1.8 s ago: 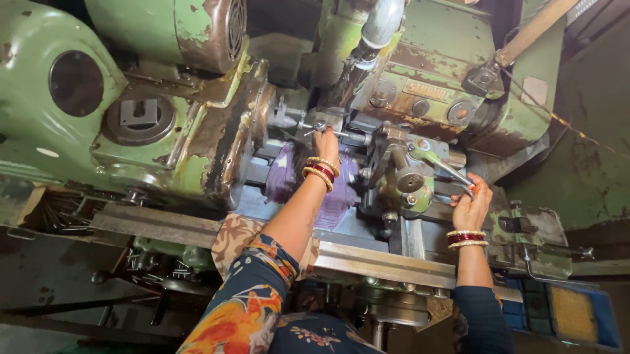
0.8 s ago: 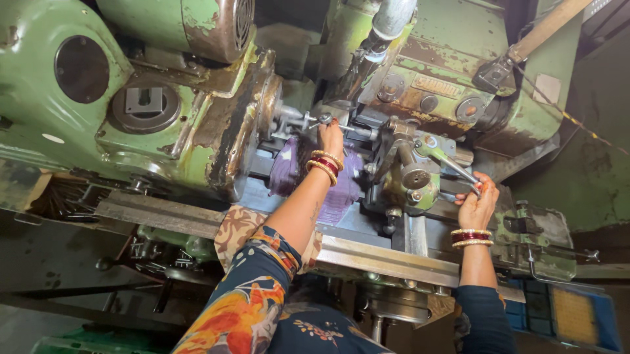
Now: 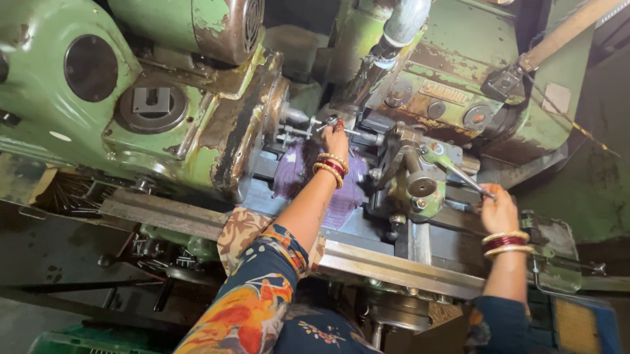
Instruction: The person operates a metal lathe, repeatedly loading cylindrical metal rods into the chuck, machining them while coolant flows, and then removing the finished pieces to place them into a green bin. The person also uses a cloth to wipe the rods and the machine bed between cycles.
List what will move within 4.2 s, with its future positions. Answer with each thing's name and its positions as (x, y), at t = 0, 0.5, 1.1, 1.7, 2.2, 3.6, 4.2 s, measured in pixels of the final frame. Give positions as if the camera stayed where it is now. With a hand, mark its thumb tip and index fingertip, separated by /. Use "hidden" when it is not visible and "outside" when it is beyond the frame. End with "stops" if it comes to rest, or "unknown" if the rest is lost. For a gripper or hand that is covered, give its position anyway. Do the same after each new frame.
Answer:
slim steel rod: (345, 130) (335, 140) (335, 139) (341, 140) hidden (142, 339) hidden
slim steel rod: (333, 123) (331, 148) (332, 148) (341, 127) (335, 128) hidden hidden
small metal clamp ring: (313, 125) hidden hidden hidden hidden (179, 310) (151, 331)
small metal clamp ring: (333, 121) (315, 125) (315, 123) (315, 121) (313, 122) hidden hidden
left hand: (339, 121)/(341, 127) (324, 122)/(329, 127) (323, 120)/(328, 123) (319, 117)/(327, 122) (340, 136)/(335, 138) (180, 317)/(171, 301) (153, 338)/(143, 325)
right hand: (490, 194)/(484, 186) (484, 193)/(485, 187) (486, 191)/(488, 184) (473, 202)/(477, 194) (599, 283)/(598, 272) (207, 289)/(207, 297) (192, 310)/(191, 314)

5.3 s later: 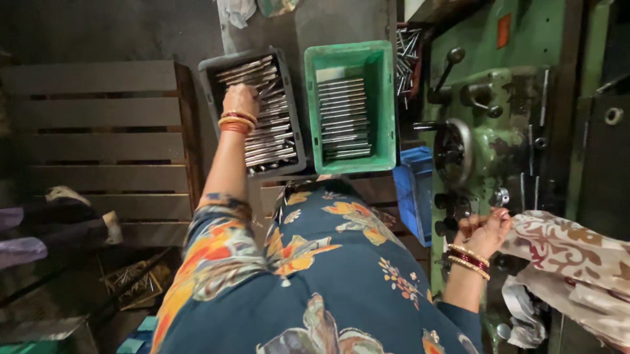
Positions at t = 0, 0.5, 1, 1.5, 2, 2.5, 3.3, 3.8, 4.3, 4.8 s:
slim steel rod: (246, 88) outside (466, 115) (439, 174) hidden hidden (435, 115) (435, 139) (590, 272) hidden
small metal clamp ring: (500, 198) (487, 176) (498, 182) (483, 165) hidden hidden (435, 113) (437, 139) (592, 271) hidden
left hand: (255, 98)/(254, 95) (316, 3)/(321, 7) (492, 86)/(504, 78) (475, 174)/(488, 167) (504, 193)/(520, 187) (504, 215)/(522, 200) (463, 129)/(432, 119) (455, 153)/(429, 141) (625, 307)/(610, 270) outside
right hand: (502, 211)/(499, 215) (484, 186)/(482, 190) (502, 186)/(490, 187) (472, 180)/(465, 181) (496, 186)/(487, 185) (485, 184)/(467, 191) (470, 203)/(460, 201) (465, 198)/(456, 198) (629, 348)/outside outside

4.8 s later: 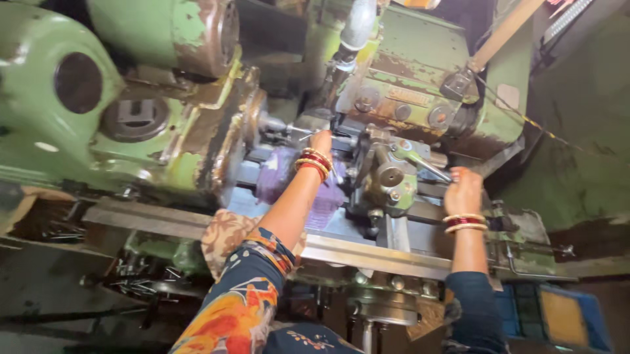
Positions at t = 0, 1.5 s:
left hand: (327, 132)/(328, 140) (316, 128)/(318, 130)

